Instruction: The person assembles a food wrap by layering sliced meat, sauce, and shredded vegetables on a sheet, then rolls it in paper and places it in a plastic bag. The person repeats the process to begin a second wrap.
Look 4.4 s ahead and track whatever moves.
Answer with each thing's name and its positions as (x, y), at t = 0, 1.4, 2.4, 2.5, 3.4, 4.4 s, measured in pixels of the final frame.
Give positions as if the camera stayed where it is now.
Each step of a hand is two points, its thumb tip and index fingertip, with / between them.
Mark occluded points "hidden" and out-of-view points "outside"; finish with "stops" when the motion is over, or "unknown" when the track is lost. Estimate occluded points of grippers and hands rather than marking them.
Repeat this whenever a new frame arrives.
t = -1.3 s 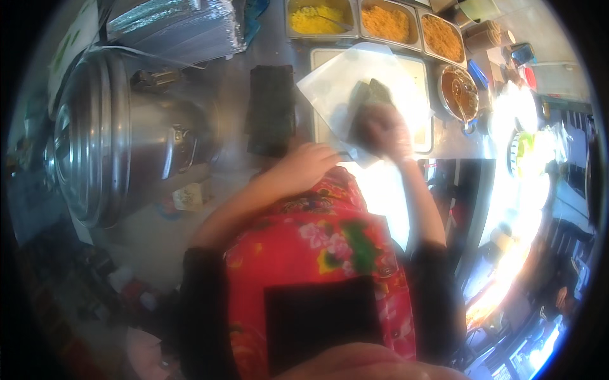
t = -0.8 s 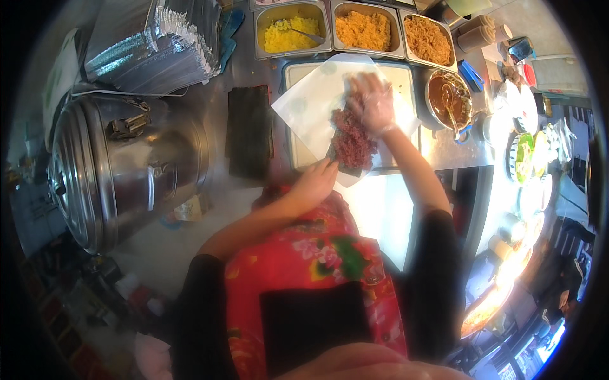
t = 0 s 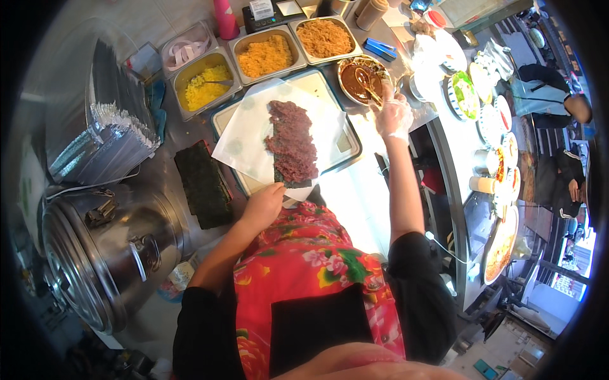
metal sauce spoon: (369, 88) (311, 118) (370, 108) (387, 107) hidden hidden
red-handled metal tongs: hidden hidden hidden hidden (531, 220) (521, 237)
left hand: (281, 199)/(283, 190) (318, 214)/(321, 206) (367, 234)/(374, 228) (376, 225)/(382, 220) (463, 212)/(463, 209) (469, 210)/(469, 208)
right hand: (379, 103)/(386, 91) (331, 132)/(325, 125) (391, 127)/(393, 118) (422, 144)/(426, 132) (530, 224)/(529, 225) (520, 240)/(520, 244)

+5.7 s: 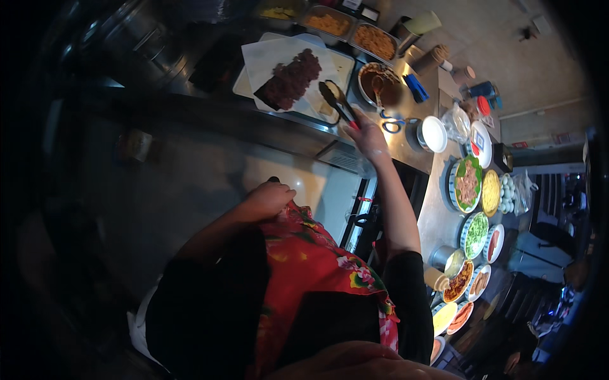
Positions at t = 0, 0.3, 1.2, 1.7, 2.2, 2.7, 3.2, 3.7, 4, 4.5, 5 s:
red-handled metal tongs: (339, 104) (304, 84) (304, 76) (301, 64) (293, 78) (304, 64) (304, 58) (316, 61) (319, 63) (326, 52) (378, 108)
boiled egg: (329, 92) (294, 74) (290, 78) (291, 75) (292, 71) stops
left hand: (286, 202)/(289, 197) (241, 174)/(243, 170) (248, 148)/(251, 142) (248, 152)/(252, 144) (251, 150)/(253, 146) (256, 160)/(258, 157) (256, 169)/(259, 165) (244, 169)/(247, 164) (249, 163)/(253, 156) (249, 163)/(252, 160) (278, 166)/(283, 165)
right hand: (349, 127)/(357, 109) (308, 101)/(314, 82) (314, 93)/(310, 70) (308, 84)/(312, 62) (304, 98)/(306, 77) (312, 76)/(315, 57) (312, 65)/(313, 55) (319, 80)/(321, 72) (321, 73)/(320, 78) (320, 71)/(331, 62) (370, 122)/(366, 123)

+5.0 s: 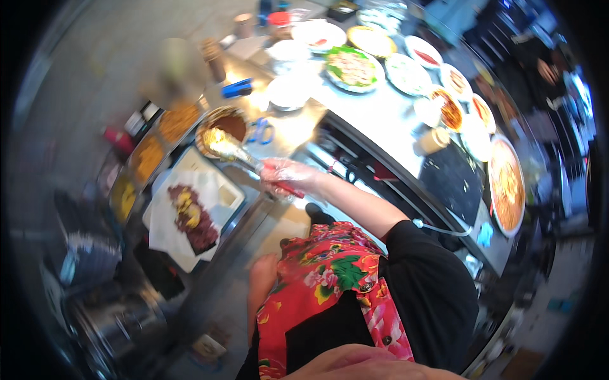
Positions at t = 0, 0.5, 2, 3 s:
red-handled metal tongs: (247, 160) (476, 133) (476, 135) hidden
handful of shredded potato: hidden hidden (484, 103) (195, 199)
left hand: (275, 261)/(276, 255) (341, 196)/(342, 191) (359, 193)/(354, 192) (266, 273)/(264, 271)
right hand: (260, 174)/(260, 176) (472, 136)/(478, 141) (483, 104)/(482, 100) (202, 196)/(192, 196)

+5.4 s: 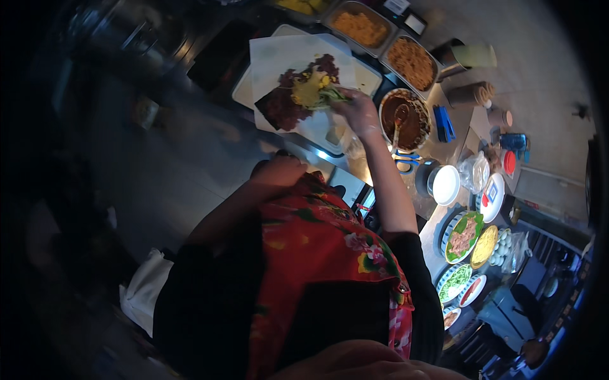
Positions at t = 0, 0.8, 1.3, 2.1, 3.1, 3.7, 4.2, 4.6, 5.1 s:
handful of shredded cucumber: (331, 95) (315, 89) (315, 89) (315, 89) hidden hidden hidden hidden hidden
handful of brown crispy bits: hidden hidden (416, 73) (427, 72) (319, 93) (319, 93) (319, 93) hidden hidden
handful of orange meat floss: hidden hidden hidden hidden hidden (365, 31) (323, 86) (320, 84) (319, 91)
left hand: (301, 178)/(305, 173) (238, 156)/(240, 153) (258, 146)/(262, 139) (251, 142)/(256, 133) (247, 136)/(252, 129) (252, 138)/(255, 132) (252, 134)/(256, 128) (259, 136)/(266, 132) (262, 133)/(268, 129)
right hand: (341, 107)/(344, 94) (403, 58)/(408, 58) (415, 71)/(425, 65) (428, 64)/(430, 62) (335, 71)/(337, 61) (362, 30)/(360, 22) (330, 98)/(319, 82) (334, 87)/(334, 81) (339, 89)/(345, 82)

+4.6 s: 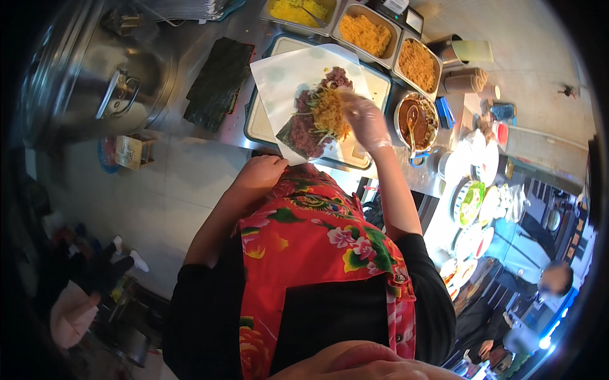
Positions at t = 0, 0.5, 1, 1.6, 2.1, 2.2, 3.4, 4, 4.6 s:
pale yellow squeeze bottle: (472, 51) (472, 51) (472, 51) (479, 50) (501, 38) (472, 47) (396, 49) (442, 89) (469, 42)
left hand: (278, 171)/(283, 165) (281, 168)/(283, 161) (321, 95)/(322, 90) (466, 59)/(465, 28) (489, 45)/(485, 26) (456, 56)/(458, 18) (382, 82)/(386, 37) (275, 99)/(265, 72) (285, 172)/(277, 174)
right hand: (347, 109)/(345, 102) (346, 106)/(350, 97) (399, 97)/(356, 91) (381, 148)/(370, 141) (385, 151)/(372, 144) (401, 136)/(391, 126) (360, 82)/(364, 58) (447, 86)/(446, 74) (456, 46)/(467, 44)

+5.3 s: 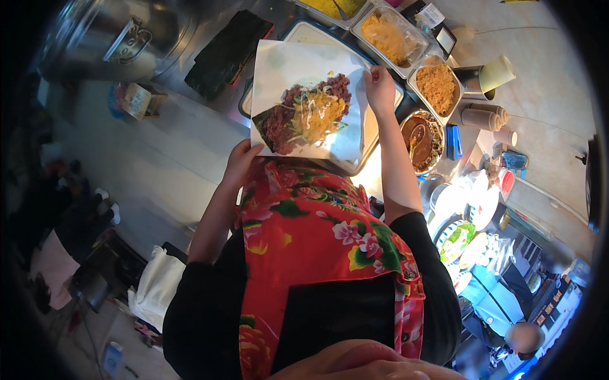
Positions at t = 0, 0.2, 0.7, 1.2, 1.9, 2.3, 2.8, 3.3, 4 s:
white paper wrap with seaweed and purple rice: (307, 106) (313, 106) (304, 90) (300, 95) (305, 112) (307, 106) (303, 100) (300, 100) (310, 105)
left hand: (261, 146)/(263, 144) (267, 144)/(271, 142) (318, 114)/(321, 111) (323, 120)/(326, 99) (319, 121)/(336, 96) (317, 125)/(334, 98) (316, 128)/(324, 101) (317, 107)/(323, 91) (317, 93)/(319, 87)
right hand: (363, 75)/(369, 73) (357, 83)/(359, 81) (328, 108)/(328, 97) (331, 98)/(326, 98) (324, 78)/(328, 76) (329, 72)/(326, 67) (335, 114)/(337, 87) (338, 117)/(334, 98) (325, 122)/(330, 89)

